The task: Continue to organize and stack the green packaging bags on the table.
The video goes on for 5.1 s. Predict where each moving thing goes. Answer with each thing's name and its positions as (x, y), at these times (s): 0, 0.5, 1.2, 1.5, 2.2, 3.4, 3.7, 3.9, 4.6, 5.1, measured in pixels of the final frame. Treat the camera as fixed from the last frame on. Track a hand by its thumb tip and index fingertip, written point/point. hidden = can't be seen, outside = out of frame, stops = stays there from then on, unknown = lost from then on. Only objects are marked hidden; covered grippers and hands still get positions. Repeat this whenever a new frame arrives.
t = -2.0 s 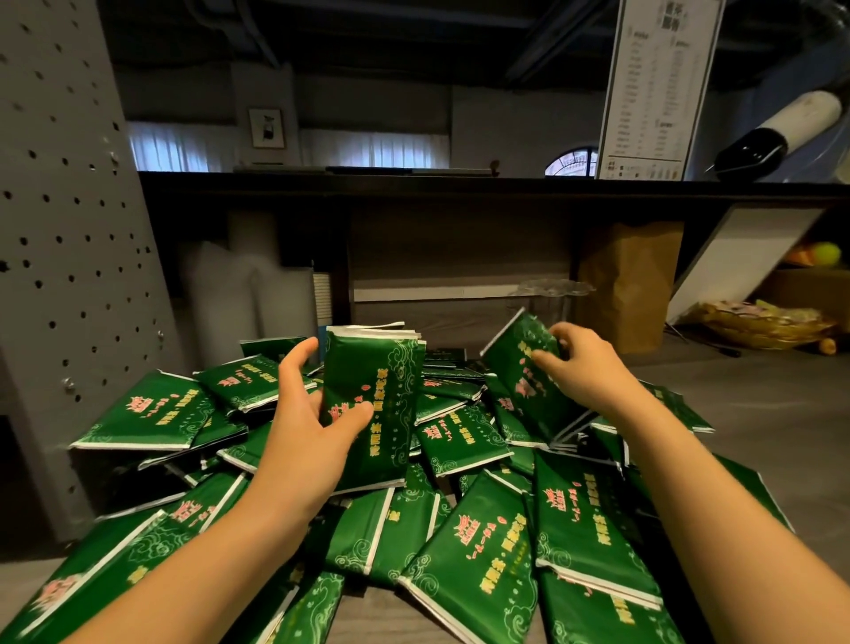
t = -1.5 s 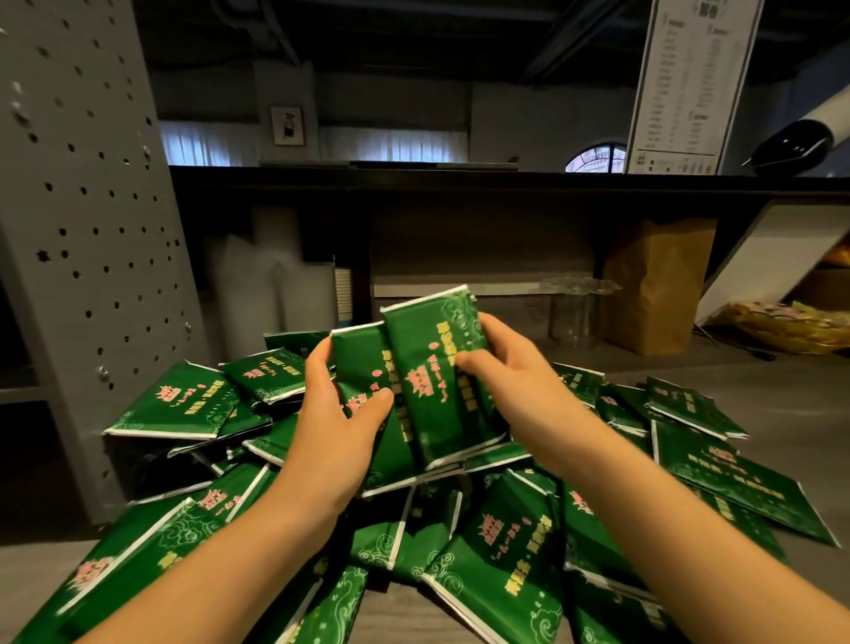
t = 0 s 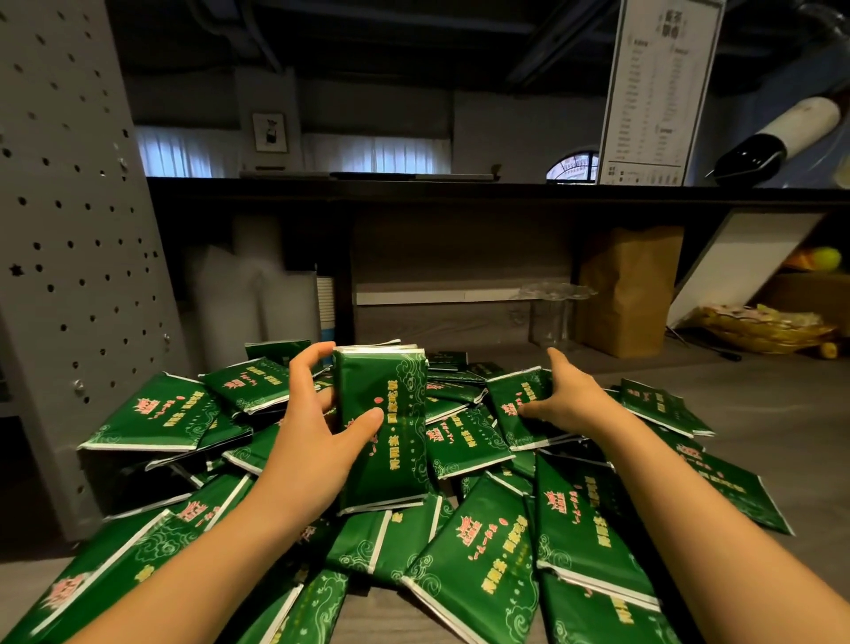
stack of green packaging bags: (382, 428) (370, 417) (373, 420) (402, 429) (424, 450) (398, 437) (411, 441) (412, 440) (408, 439) (381, 413)
green packaging bag: (531, 408) (481, 337) (373, 413) hidden hidden hidden hidden hidden hidden hidden
green packaging bag: (587, 524) (587, 524) (587, 524) (587, 524) (579, 545) (369, 458) hidden hidden hidden hidden
green packaging bag: (606, 616) (606, 616) (606, 616) (606, 616) (606, 616) (606, 616) (606, 616) (606, 616) (583, 625) (473, 421)
left hand: (378, 409)/(344, 343) (357, 385)/(351, 356) (371, 388)/(350, 360) (395, 401)/(380, 367) (422, 419)/(407, 377) (395, 390)/(384, 373) (410, 402)/(376, 363) (411, 402)/(373, 354) (407, 400)/(372, 355) (371, 377)/(358, 351)
right hand: (517, 401)/(549, 341) (483, 323)/(468, 310) (372, 388)/(372, 342) (449, 380)/(430, 364) (542, 515)/(565, 451) (413, 439)/(428, 357) (471, 436)/(460, 373) (540, 488)/(541, 442) (535, 574)/(534, 438) (490, 387)/(505, 309)

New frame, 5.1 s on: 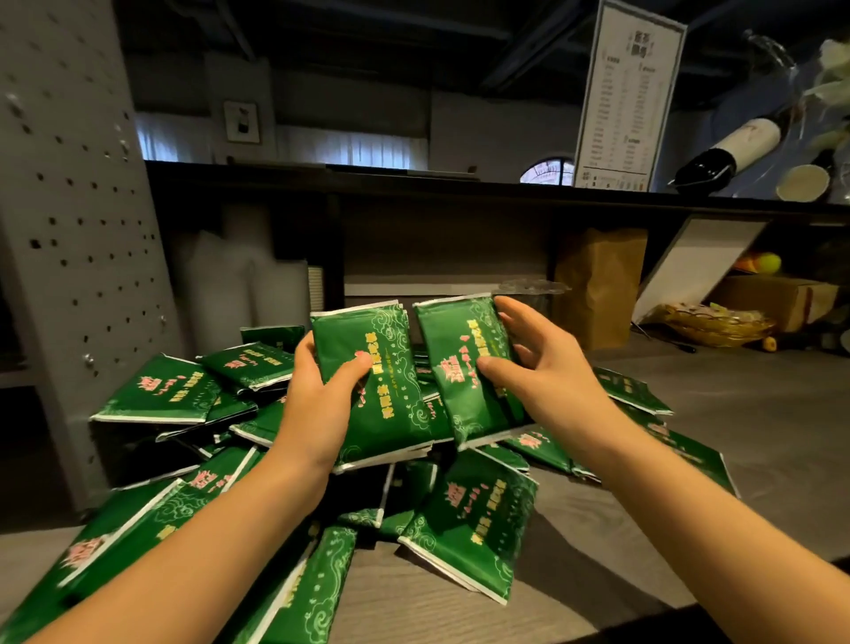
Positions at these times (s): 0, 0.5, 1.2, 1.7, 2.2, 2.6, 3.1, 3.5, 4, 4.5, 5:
stack of green packaging bags: (375, 385) (338, 364) (361, 376) (365, 382) (365, 380) (362, 386) (370, 383) (372, 387) (370, 387) (355, 375) (340, 383)
green packaging bag: (471, 369) (335, 343) hidden hidden hidden hidden hidden hidden hidden hidden hidden
green packaging bag: hidden (515, 420) (515, 420) (520, 415) (509, 349) (429, 334) (377, 369) hidden hidden hidden hidden
green packaging bag: hidden hidden hidden hidden hidden hidden (505, 385) (486, 398) (506, 393) (469, 315) (396, 360)
left hand: (366, 352)/(352, 329) (326, 320)/(293, 299) (355, 352)/(315, 309) (359, 356)/(324, 314) (359, 356)/(321, 312) (353, 357)/(331, 323) (374, 357)/(331, 321) (370, 362)/(321, 316) (370, 359)/(322, 314) (349, 351)/(315, 322) (347, 346)/(312, 322)
right hand: (474, 359)/(486, 292) (357, 334)/(374, 275) (479, 368)/(466, 354) (502, 416)/(503, 379) (500, 328)/(505, 313) (421, 317)/(414, 298) (381, 342)/(376, 303) (453, 357)/(453, 337) (491, 378)/(499, 355) (471, 288)/(470, 277) (394, 340)/(391, 328)

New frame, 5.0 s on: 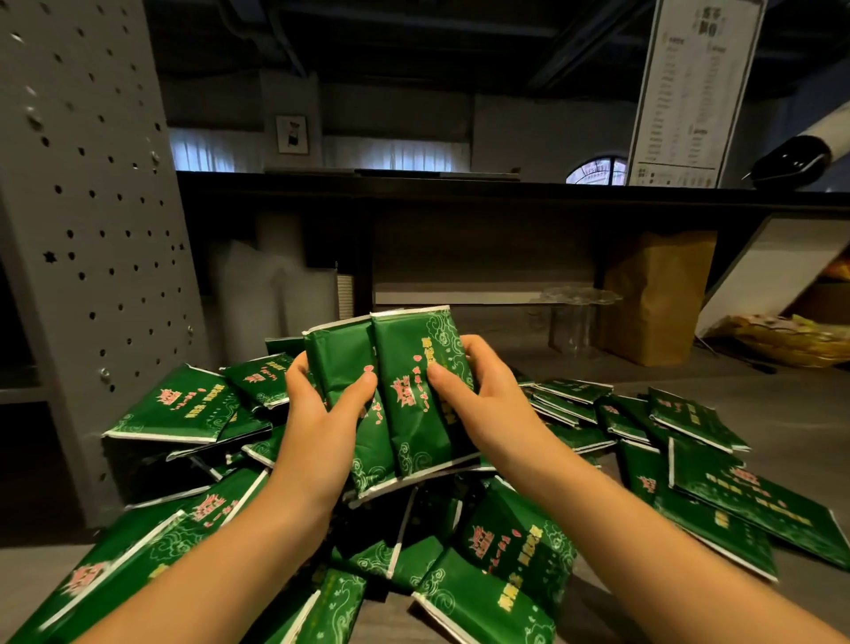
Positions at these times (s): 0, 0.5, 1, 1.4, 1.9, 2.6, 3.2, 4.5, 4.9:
stack of green packaging bags: (365, 409) (386, 408) (369, 399) (374, 402) (371, 399) (382, 417) (398, 423) stops
green packaging bag: (425, 389) (385, 408) hidden hidden hidden hidden hidden hidden hidden
green packaging bag: (474, 446) (468, 446) (463, 446) (499, 443) (507, 377) (392, 417) hidden hidden hidden
green packaging bag: (502, 564) (502, 564) (502, 564) (502, 564) (502, 564) (502, 564) (502, 564) (497, 487) (498, 470)
left hand: (372, 370)/(338, 340) (419, 374)/(337, 325) (371, 364)/(316, 322) (373, 366)/(319, 328) (374, 368)/(333, 338) (401, 367)/(335, 331) (385, 377)/(336, 331) stops
right hand: (425, 364)/(422, 350) (399, 376)/(417, 309) (452, 433)/(492, 386) (500, 429)/(518, 362) (510, 355)/(498, 326) (405, 390)/(407, 330) (479, 443)/(468, 426) (512, 458)/(511, 416) (510, 448)/(511, 397)

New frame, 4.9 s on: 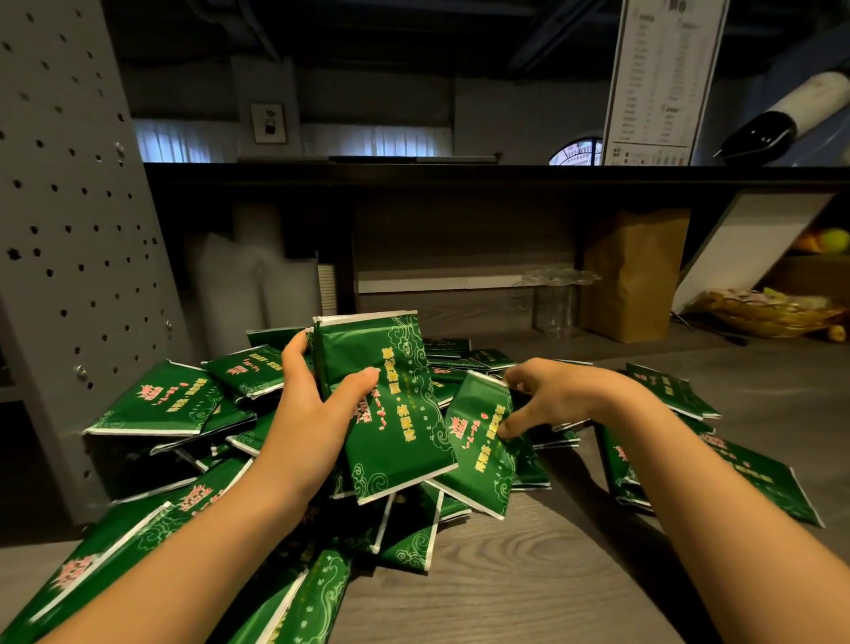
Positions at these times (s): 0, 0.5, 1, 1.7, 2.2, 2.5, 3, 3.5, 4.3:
stack of green packaging bags: (382, 402) (384, 401) (376, 411) (405, 420) (423, 436) (421, 434) (397, 417) (390, 413) (369, 394)
green packaging bag: (475, 442) (479, 342) (378, 412) hidden hidden hidden hidden hidden hidden
green packaging bag: (750, 475) (750, 475) (750, 475) (750, 475) (676, 424) (640, 400) (525, 377) (540, 425) (540, 425)
green packaging bag: (666, 476) (666, 476) (666, 476) (660, 474) (657, 473) (625, 488) (505, 455) (502, 461) (459, 340)
left hand: (371, 363)/(322, 318) (373, 361)/(327, 315) (357, 339)/(315, 322) (411, 375)/(362, 329) (431, 389)/(374, 335) (425, 388)/(369, 334) (397, 371)/(347, 325) (387, 367)/(329, 320) (363, 349)/(323, 318)
right hand: (494, 425)/(495, 376) (480, 303)/(467, 301) (390, 365)/(388, 321) (499, 358)/(487, 350) (614, 414)/(633, 381) (578, 428)/(597, 387) (498, 393)/(504, 360) (516, 482)/(503, 429) (492, 309)/(478, 287)

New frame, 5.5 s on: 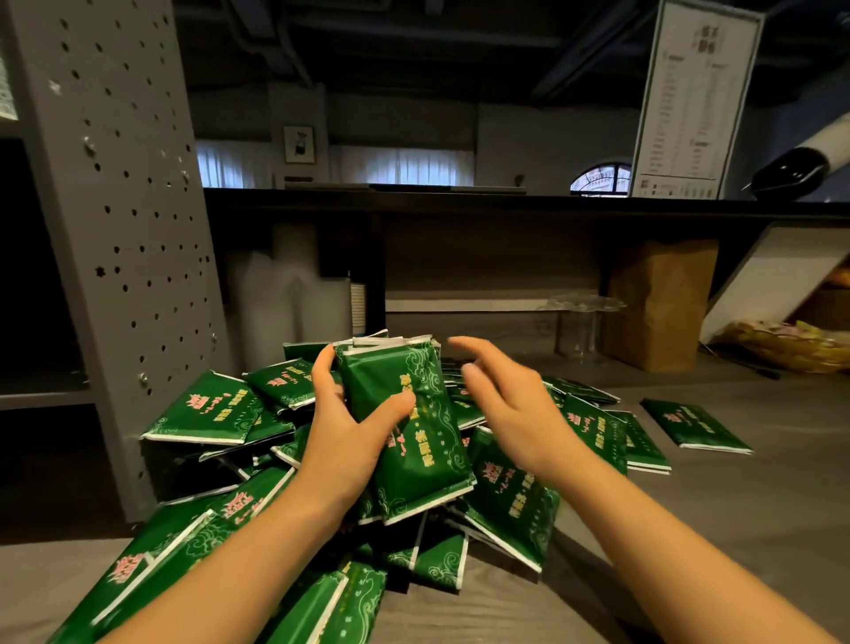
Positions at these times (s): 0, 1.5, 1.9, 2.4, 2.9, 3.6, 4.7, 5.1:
stack of green packaging bags: (405, 425) (404, 424) (401, 418) (406, 428) (408, 427) (390, 405) outside outside
green packaging bag: hidden (513, 359) (431, 405) (410, 435) hidden hidden hidden hidden
left hand: (419, 392)/(344, 333) (402, 388)/(349, 332) (382, 362)/(337, 337) (437, 407)/(355, 326) (432, 413)/(368, 333) (402, 398)/(373, 308) outside outside
right hand: (457, 366)/(441, 337) (505, 355)/(508, 330) (426, 396)/(419, 359) (402, 412)/(437, 331) (410, 413)/(436, 341) (397, 415)/(440, 284) outside/(48, 412) outside/(46, 417)

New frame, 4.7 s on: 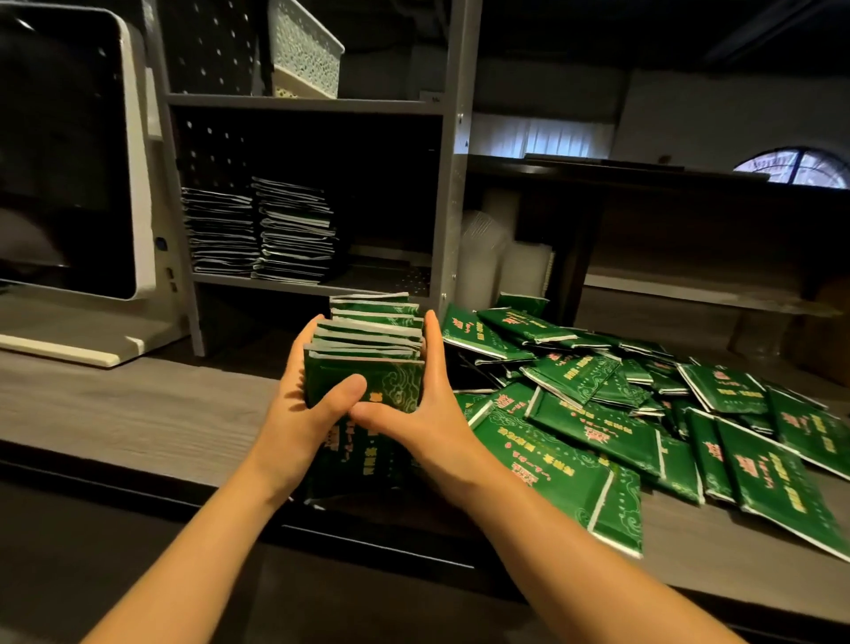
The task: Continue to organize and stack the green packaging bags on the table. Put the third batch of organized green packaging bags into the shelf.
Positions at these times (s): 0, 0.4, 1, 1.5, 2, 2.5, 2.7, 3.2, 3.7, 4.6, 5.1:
stack of green packaging bags: (365, 392) (366, 395) (366, 400) (381, 321) (369, 251) (360, 244) stops
left hand: (377, 395)/(343, 311) (359, 397)/(338, 316) (370, 395)/(356, 340) (366, 357)/(350, 275) (380, 243)/(356, 243) (364, 205)/(376, 245) (324, 217)/(358, 241) (321, 248)/(340, 253) (381, 312)/(324, 261) (544, 372)/(532, 335) (605, 354)/(593, 307)
right hand: (351, 419)/(427, 308) (343, 411)/(420, 312) (354, 421)/(411, 317) (370, 323)/(378, 284) (393, 215)/(403, 163) (364, 309)/(357, 211) (359, 313)/(338, 202) (356, 296)/(350, 179) (364, 274)/(350, 186) (555, 345)/(530, 320) (655, 387)/(638, 368)

